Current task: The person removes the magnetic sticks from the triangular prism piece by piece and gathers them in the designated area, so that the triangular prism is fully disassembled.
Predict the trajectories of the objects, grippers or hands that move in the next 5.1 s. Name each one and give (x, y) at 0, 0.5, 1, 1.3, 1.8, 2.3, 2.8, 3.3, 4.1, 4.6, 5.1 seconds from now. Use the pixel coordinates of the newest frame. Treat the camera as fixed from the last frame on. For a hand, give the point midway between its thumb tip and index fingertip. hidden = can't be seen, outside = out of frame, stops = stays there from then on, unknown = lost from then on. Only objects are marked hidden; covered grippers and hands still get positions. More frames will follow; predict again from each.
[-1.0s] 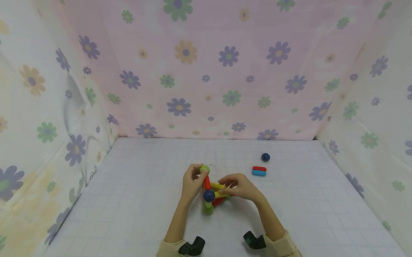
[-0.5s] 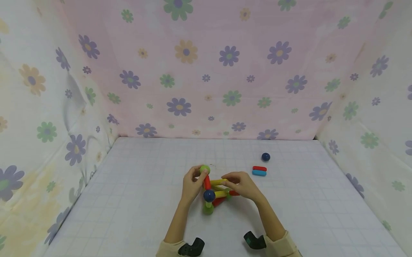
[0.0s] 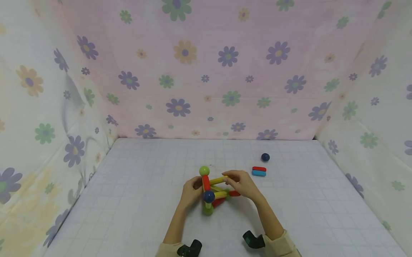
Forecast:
long yellow magnetic stick: (218, 180) (220, 178) (220, 179) (220, 177) (229, 171) (255, 168) (279, 164) (286, 167) stops
right hand: (226, 179) (228, 177) (229, 176) (231, 174) (240, 169) (268, 165) (292, 164) (299, 166) (299, 166) (302, 169) (294, 169)

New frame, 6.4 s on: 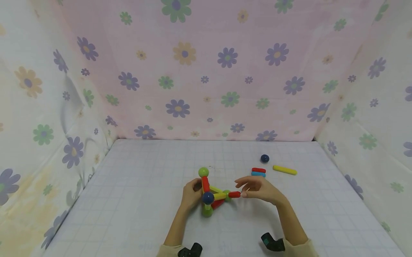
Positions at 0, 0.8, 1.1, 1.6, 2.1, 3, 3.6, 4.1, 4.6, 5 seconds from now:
magnetic stick and ball prism structure: (211, 196) (210, 194) (210, 189) (210, 183) (209, 178) (209, 175) (209, 176) (209, 176) (209, 176) (208, 173)
short red magnetic stick: (235, 194) (235, 193) (234, 190) (233, 185) (232, 185) (235, 184) (235, 185) (234, 186) stops
long yellow magnetic stick: (220, 196) (219, 195) (219, 191) (218, 185) (214, 182) (213, 180) (213, 180) (212, 180) (212, 181) (210, 178)
green magnetic ball: (203, 172) (203, 171) (206, 166) (206, 161) (208, 157) (211, 155) (211, 154) stops

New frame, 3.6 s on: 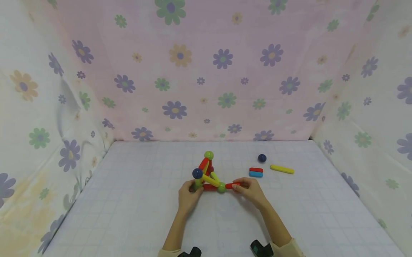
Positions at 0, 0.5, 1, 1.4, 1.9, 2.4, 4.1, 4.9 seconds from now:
short red magnetic stick: (232, 186) (232, 187) (232, 187) (229, 187) (221, 186) (221, 187) (256, 177) (256, 178)
long yellow magnetic stick: (210, 181) (210, 181) (210, 181) (207, 179) (200, 174) stops
right hand: (237, 185) (238, 187) (237, 187) (234, 187) (226, 187) (225, 188) (264, 176) (266, 177)

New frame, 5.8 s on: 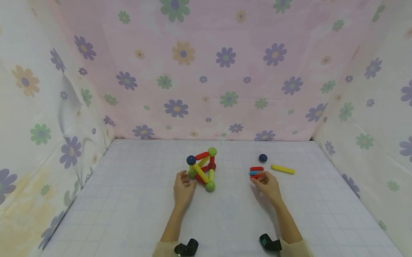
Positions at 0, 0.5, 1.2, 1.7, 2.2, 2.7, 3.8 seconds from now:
long yellow magnetic stick: (201, 173) (201, 174) (205, 177) (206, 178) (207, 176) (211, 173) (213, 171)
left hand: (194, 177) (197, 173) (200, 177) (201, 177) (201, 177) (201, 178) (201, 166)
right hand: (258, 177) (229, 179) (213, 184) (211, 185) (214, 181) (219, 176) (221, 174)

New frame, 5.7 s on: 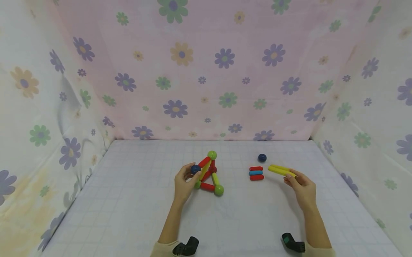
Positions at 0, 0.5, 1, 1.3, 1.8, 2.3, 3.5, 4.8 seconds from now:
magnetic stick and ball prism structure: (207, 175) (208, 175) (207, 175) (207, 175) (207, 176) (208, 175) (211, 183) (205, 181)
green magnetic ball: (212, 155) (212, 155) (212, 155) (212, 155) (212, 156) (213, 156) (222, 166) (216, 170)
left hand: (202, 169) (202, 169) (202, 169) (202, 169) (202, 169) (202, 169) (202, 170) (212, 172)
right hand: (293, 174) (297, 175) (298, 173) (298, 173) (299, 174) (284, 165) (223, 167) (216, 171)

